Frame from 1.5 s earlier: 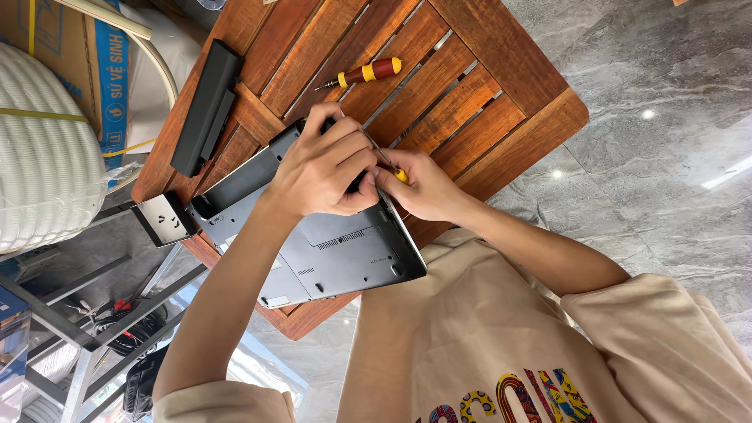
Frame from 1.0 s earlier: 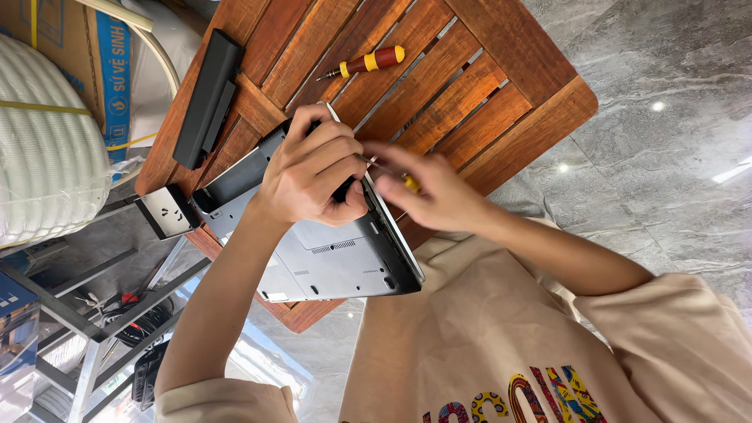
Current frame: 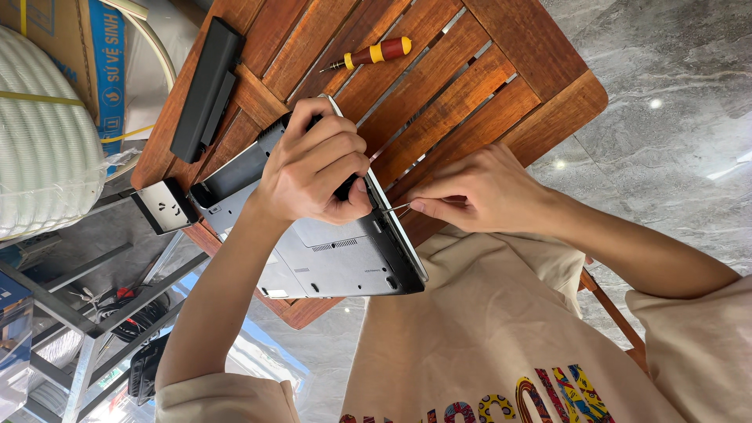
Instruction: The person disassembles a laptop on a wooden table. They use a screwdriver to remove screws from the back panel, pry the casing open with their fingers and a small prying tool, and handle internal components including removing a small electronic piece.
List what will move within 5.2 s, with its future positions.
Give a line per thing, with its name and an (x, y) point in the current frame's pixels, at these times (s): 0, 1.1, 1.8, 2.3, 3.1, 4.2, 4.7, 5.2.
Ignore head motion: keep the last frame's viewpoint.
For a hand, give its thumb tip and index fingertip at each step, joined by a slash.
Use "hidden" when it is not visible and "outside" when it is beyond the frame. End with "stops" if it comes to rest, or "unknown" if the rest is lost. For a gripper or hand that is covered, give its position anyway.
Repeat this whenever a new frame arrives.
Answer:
black laptop: (309, 221) (319, 214) (314, 217) (316, 211) (312, 213) (317, 208) (312, 209) (309, 211)
small yellow-handled screwdriver: (409, 206) (409, 207) (407, 199) (406, 191) (403, 189) (417, 177) (412, 204) (393, 186)
left hand: (365, 175)/(353, 181) (384, 172)/(373, 180) (362, 169)/(362, 180) (366, 160)/(365, 173) (385, 165)/(359, 176) (381, 158)/(359, 172) (358, 161)/(341, 176) (355, 162)/(342, 178)
right hand: (412, 196)/(453, 211) (419, 205)/(454, 209) (380, 190)/(376, 205) (380, 179)/(401, 198) (380, 181)/(397, 202) (393, 175)/(372, 164) (426, 193)/(449, 211) (400, 176)/(432, 192)

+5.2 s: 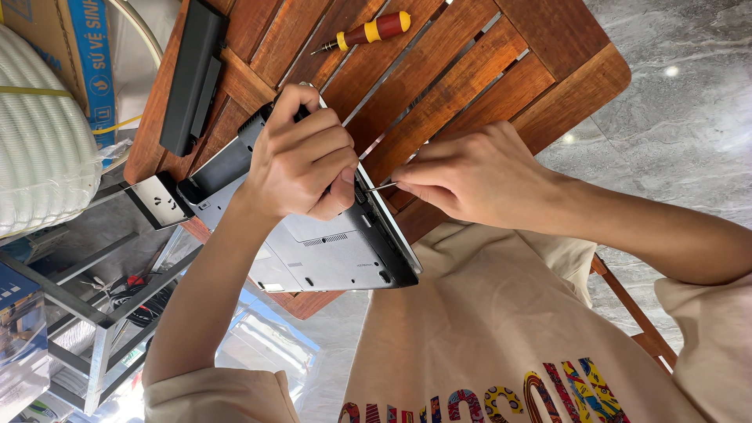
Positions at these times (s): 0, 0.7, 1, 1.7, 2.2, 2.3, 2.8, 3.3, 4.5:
black laptop: (302, 214) (304, 211) (296, 204) (297, 204) (295, 202) (294, 202) (296, 202) (300, 203) (273, 198)
small yellow-handled screwdriver: (392, 184) (392, 188) (416, 194) (409, 219) (408, 208) (405, 203) (406, 192) (396, 197) (416, 91)
left hand: (350, 160)/(337, 176) (373, 162)/(354, 174) (358, 138)/(347, 154) (352, 134)/(343, 151) (345, 134)/(335, 151) (348, 136)/(338, 152) (351, 137)/(341, 155) (356, 139)/(342, 157) (273, 91)/(261, 56)
right hand: (400, 174)/(435, 190) (394, 181)/(446, 179) (422, 186)/(421, 188) (419, 210)/(421, 218) (430, 198)/(428, 212) (432, 190)/(426, 197) (424, 186)/(426, 195) (404, 192)/(413, 198) (380, 89)/(372, 75)

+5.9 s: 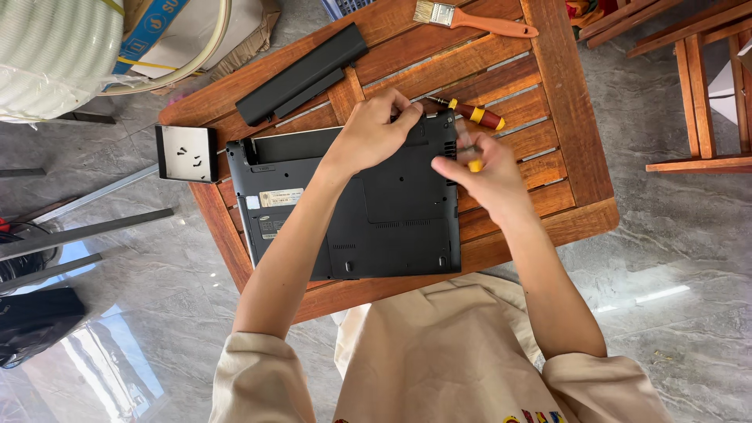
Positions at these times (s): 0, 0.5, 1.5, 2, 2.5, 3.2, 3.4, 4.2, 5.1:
small yellow-handled screwdriver: (472, 160) (473, 155) (473, 180) (480, 197) (494, 184) (488, 188) (487, 187) (487, 186) (495, 186)
left hand: (416, 115)/(412, 124) (400, 137)/(391, 116) (427, 157)/(402, 135) (428, 161)/(404, 139) (428, 165)/(405, 140) (464, 178)/(405, 148) (463, 160)/(403, 145) (453, 160)/(409, 144) (448, 150)/(406, 138)
right hand: (437, 161)/(454, 148) (427, 163)/(439, 146) (442, 186)/(448, 179) (444, 187)/(450, 196) (458, 201)/(466, 197) (449, 206)/(463, 212) (449, 204)/(462, 211) (451, 204)/(463, 209) (468, 180)/(465, 196)

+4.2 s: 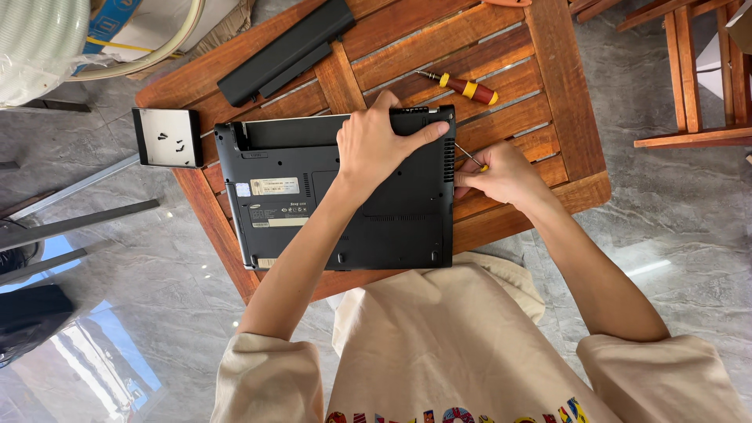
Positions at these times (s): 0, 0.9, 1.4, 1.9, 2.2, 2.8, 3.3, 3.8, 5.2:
black laptop: (341, 192) (342, 194) (344, 197) (353, 190) (353, 183) (353, 177) (354, 177) (356, 175) (350, 193)
small yellow-handled screwdriver: (478, 163) (486, 162) (493, 135) (495, 143) (496, 141) (494, 140) (491, 139) (492, 140) (466, 134)
left hand: (444, 135)/(399, 121) (439, 126)/(396, 115) (436, 132)/(405, 122) (456, 165)/(415, 149) (458, 177)/(412, 154) (461, 177)/(413, 153) (462, 176)/(413, 154) (465, 181)/(412, 160) (460, 154)/(407, 130)
right hand: (443, 182)/(454, 188) (459, 157)/(457, 174) (470, 122)/(458, 123) (458, 142)/(440, 137) (449, 162)/(437, 138) (442, 167)/(435, 139) (438, 171)/(432, 135) (439, 166)/(433, 131) (437, 160)/(438, 150)

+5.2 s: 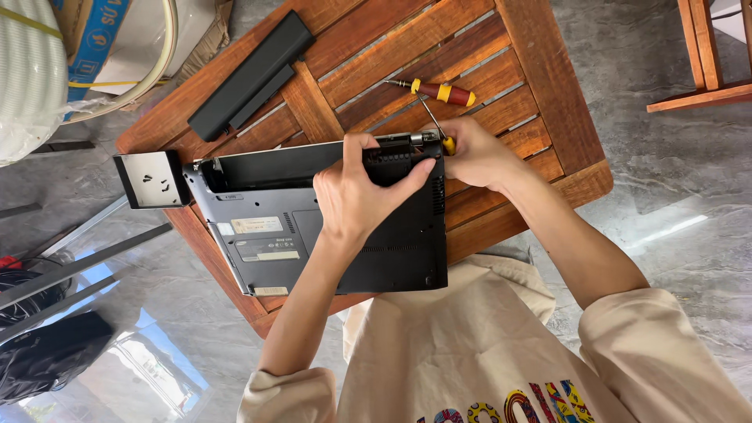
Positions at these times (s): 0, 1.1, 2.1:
small yellow-handled screwdriver: (444, 137) (451, 181) (459, 168)
left hand: (433, 168)/(373, 151) (426, 169)/(377, 164) (420, 149)/(369, 147)
right hand: (418, 168)/(417, 157) (434, 195)/(429, 197) (436, 168)/(423, 167)

